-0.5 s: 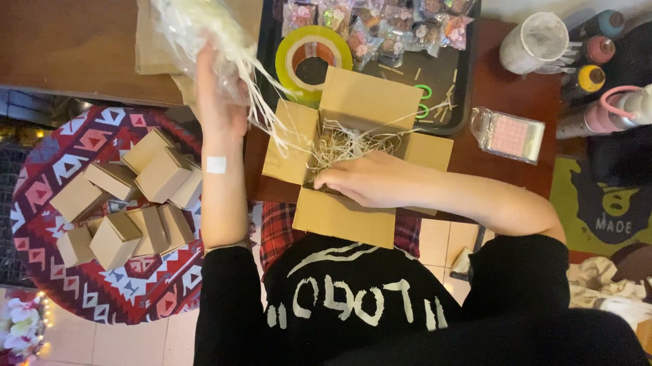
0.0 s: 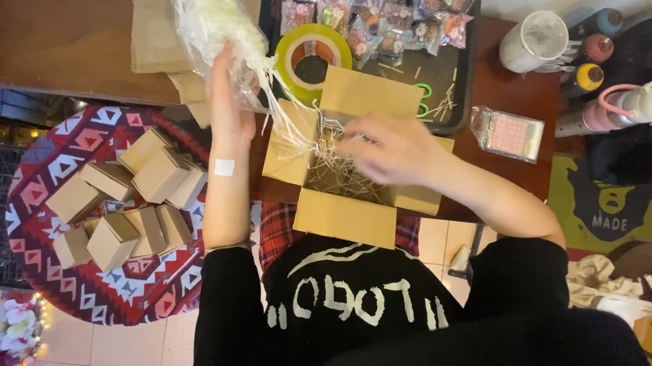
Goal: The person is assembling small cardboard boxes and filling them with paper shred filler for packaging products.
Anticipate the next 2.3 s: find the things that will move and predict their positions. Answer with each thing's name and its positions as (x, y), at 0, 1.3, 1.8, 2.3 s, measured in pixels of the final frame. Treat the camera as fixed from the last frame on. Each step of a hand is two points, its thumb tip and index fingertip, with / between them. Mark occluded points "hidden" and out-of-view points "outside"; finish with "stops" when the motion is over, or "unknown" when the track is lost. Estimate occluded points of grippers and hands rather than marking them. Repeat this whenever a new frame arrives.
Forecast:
clear plastic bag of white paper shred: (219, 43) (326, 30) (427, 35) (419, 39)
open cardboard box: (357, 163) (357, 163) (357, 163) (370, 186)
loose bunch of paper shred: (336, 158) (351, 168) (351, 168) (368, 184)
left hand: (225, 53)/(234, 39) (272, 12)/(310, 15) (319, 104)/(333, 78) (338, 166)/(346, 151)
right hand: (357, 155)/(338, 152) (346, 80)/(363, 15) (448, 51)/(452, 45) (442, 88)/(425, 66)

